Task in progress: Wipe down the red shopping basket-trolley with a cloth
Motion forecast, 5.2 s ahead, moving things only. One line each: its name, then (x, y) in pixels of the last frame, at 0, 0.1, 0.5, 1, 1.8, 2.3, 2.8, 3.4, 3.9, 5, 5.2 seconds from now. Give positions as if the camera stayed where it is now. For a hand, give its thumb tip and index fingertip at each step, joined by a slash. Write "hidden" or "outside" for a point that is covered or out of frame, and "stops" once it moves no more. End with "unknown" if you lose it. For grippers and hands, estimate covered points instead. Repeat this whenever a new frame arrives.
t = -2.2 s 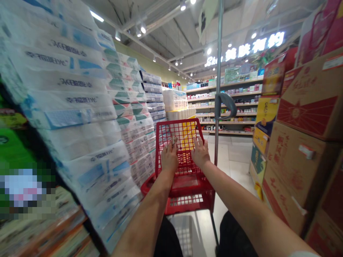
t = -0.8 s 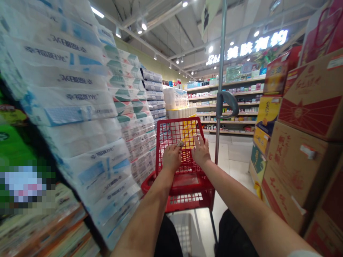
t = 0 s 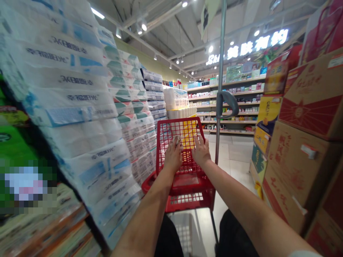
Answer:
small whitish cloth: (176, 140) (179, 141) (177, 141) (183, 144) (171, 144) (182, 146) (183, 146) (184, 144) (182, 143) (178, 143) (188, 146)
left hand: (179, 153)/(181, 139) (180, 154)/(184, 140) (178, 152)/(183, 141) (181, 153)/(186, 144) (177, 148)/(177, 145) (180, 150)/(182, 146) (180, 151)/(183, 148) (179, 152)/(184, 143) (178, 153)/(186, 145) (177, 153)/(184, 143) (179, 154)/(188, 146)

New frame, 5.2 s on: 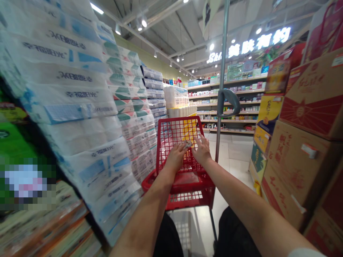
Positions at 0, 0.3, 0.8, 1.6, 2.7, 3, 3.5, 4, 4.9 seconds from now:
left hand: (179, 153)/(188, 145) (178, 153)/(187, 145) (181, 154)/(189, 149) (183, 156)/(189, 154) (183, 155)/(187, 154) (181, 153)/(185, 150) stops

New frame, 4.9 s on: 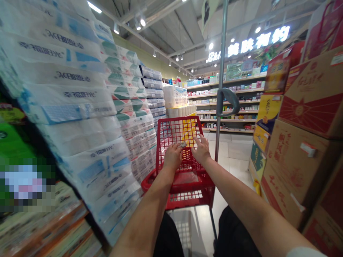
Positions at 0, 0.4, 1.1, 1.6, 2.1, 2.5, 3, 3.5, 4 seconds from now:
small whitish cloth: (182, 145) (182, 144) (184, 146) (187, 149) (185, 148) (188, 150) (184, 145) (185, 146) (182, 144)

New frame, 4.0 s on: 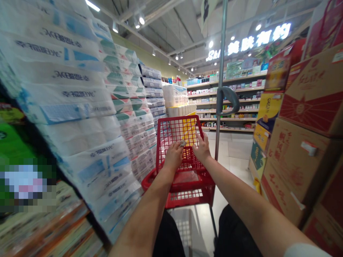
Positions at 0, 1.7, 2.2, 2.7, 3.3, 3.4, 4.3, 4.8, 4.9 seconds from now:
red shopping trolley: (182, 172) hidden hidden (184, 174) (189, 174) (189, 174) (187, 173) stops
small whitish cloth: (182, 143) (184, 157) (183, 162) (184, 163) (196, 164) (194, 165) (185, 167) (186, 166) (187, 169)
left hand: (182, 152)/(187, 147) (184, 159)/(186, 158) (183, 166)/(184, 167) (185, 166)/(186, 164) (203, 176)/(195, 150) (196, 173)/(188, 153) (181, 168)/(180, 173) stops

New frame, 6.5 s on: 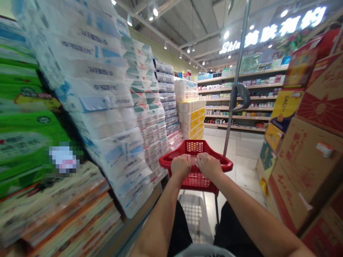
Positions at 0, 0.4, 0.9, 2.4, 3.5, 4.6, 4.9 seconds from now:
small whitish cloth: (198, 160) (199, 163) (201, 164) (204, 166) (204, 165) (194, 167) (196, 171)
left hand: (189, 157)/(189, 160) (189, 157)/(189, 160) (187, 157)/(189, 159) (199, 156)/(196, 161) (193, 152)/(191, 155) (183, 155)/(183, 159) (192, 165)/(193, 167)
right hand: (198, 160)/(198, 161) (199, 162)/(199, 163) (201, 162)/(203, 162) (206, 162)/(207, 165) (204, 163)/(203, 162) (194, 166)/(195, 168) (197, 168)/(196, 168)

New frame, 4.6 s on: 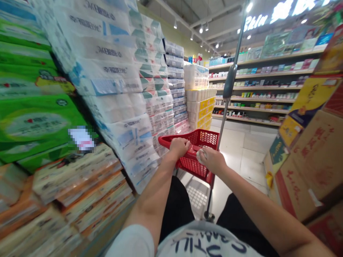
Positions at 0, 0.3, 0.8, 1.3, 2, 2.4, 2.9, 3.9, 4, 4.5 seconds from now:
red shopping trolley: (197, 151) (199, 149) (199, 147) (201, 148) (205, 151) (207, 153) (208, 152) (211, 156) (213, 156) (217, 157)
small whitish cloth: (201, 155) (203, 158) (205, 156) (207, 159) (203, 160) (197, 159) (199, 161) (195, 163) (194, 161) (196, 157)
left hand: (191, 142)/(190, 146) (198, 152)/(200, 154) (197, 153)/(199, 156) (196, 152)/(197, 155) (197, 153)/(199, 159) (192, 152)/(195, 158) (194, 153)/(196, 160) (183, 148)/(183, 157) (184, 148)/(183, 157) (187, 150)/(188, 153)
right hand: (201, 153)/(201, 156) (204, 155)/(203, 156) (206, 153)/(207, 158) (209, 156)/(206, 154) (205, 161)/(201, 156) (199, 156)/(198, 157) (201, 161)/(197, 154) (200, 165)/(194, 159) (197, 162)/(192, 156) (198, 159)/(194, 155)

